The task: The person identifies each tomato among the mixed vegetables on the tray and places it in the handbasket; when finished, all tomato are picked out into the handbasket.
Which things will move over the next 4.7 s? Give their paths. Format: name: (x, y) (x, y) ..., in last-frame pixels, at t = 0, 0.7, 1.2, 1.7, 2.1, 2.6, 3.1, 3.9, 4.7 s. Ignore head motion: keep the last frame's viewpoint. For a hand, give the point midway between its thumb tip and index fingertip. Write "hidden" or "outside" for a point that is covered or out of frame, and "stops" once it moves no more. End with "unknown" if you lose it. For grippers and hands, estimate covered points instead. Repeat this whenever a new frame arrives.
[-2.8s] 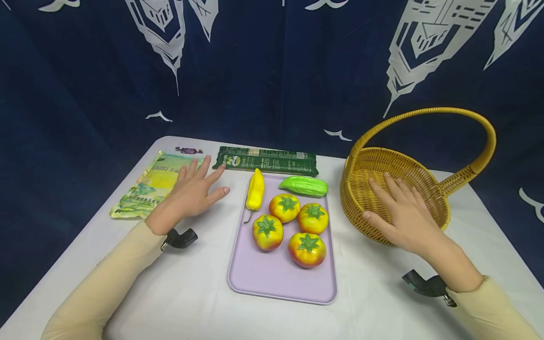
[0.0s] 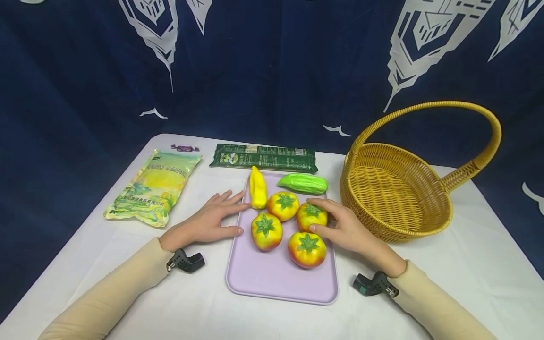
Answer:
yellow-red tomato: (312, 217) (312, 217) (313, 215) (317, 211) (337, 197) (367, 182) (373, 179) (371, 187) (369, 194)
right hand: (315, 214) (315, 214) (317, 211) (323, 206) (342, 192) (373, 176) (380, 172) (376, 179) (370, 189)

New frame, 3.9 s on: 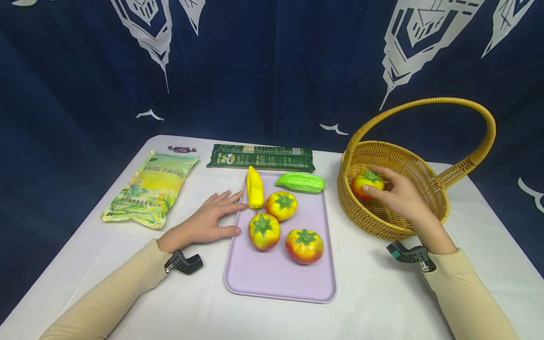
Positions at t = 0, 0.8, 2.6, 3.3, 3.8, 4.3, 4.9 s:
right hand: (372, 177) (367, 187) stops

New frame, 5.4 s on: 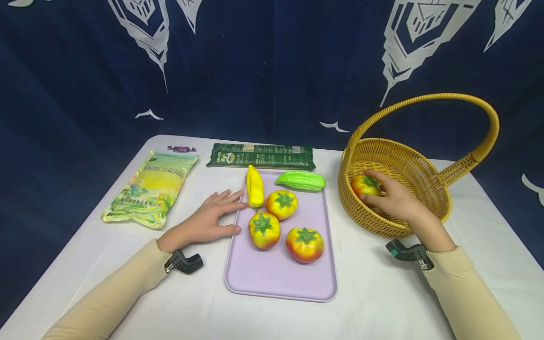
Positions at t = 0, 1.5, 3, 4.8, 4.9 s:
yellow-red tomato: (305, 244) (305, 244) (304, 244) (335, 214) (342, 207)
right hand: (369, 183) (336, 207) (308, 247) (340, 214) (347, 208)

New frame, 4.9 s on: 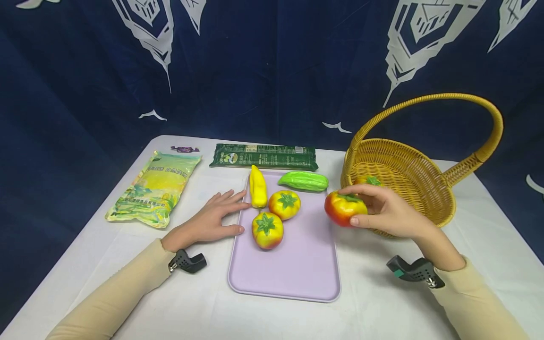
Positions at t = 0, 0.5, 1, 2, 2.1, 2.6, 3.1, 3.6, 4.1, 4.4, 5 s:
yellow-red tomato: (345, 208) (378, 185) (392, 176) (398, 178) (399, 179) (399, 184) (399, 188) (398, 190) stops
right hand: (350, 208) (383, 182) (397, 170) (400, 169) (401, 170) (401, 175) (398, 181) (396, 186) (397, 187) (396, 187) (397, 178)

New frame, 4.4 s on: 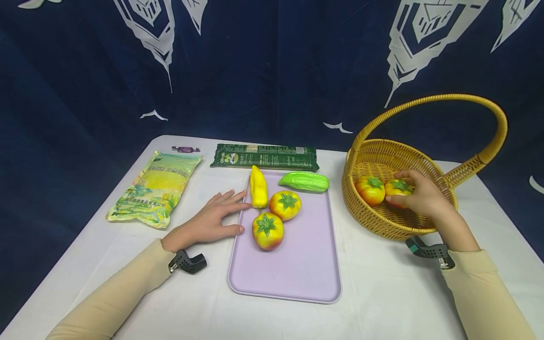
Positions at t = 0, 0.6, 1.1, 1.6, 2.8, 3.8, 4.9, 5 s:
yellow-red tomato: (286, 205) (286, 205) (286, 205) (286, 205) (285, 205) (287, 205) (348, 192) (359, 192)
right hand: (398, 187) (399, 178) (379, 177) (320, 201) (287, 205) (289, 205) (351, 193) (363, 193)

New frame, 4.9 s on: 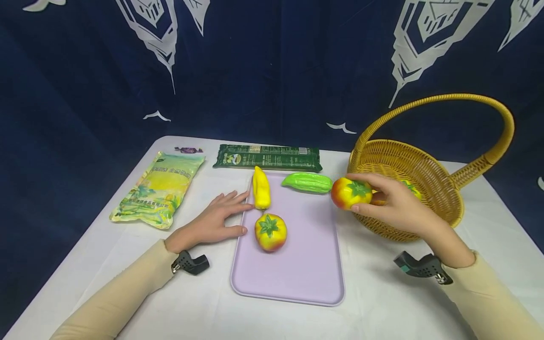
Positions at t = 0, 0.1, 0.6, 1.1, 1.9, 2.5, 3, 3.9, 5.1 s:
yellow-red tomato: (351, 194) (363, 193) (394, 197) (399, 201) (396, 207) (391, 206) (385, 208) stops
right hand: (354, 194) (367, 194) (399, 195) (404, 199) (399, 205) (393, 205) (391, 207) (395, 201) (401, 196)

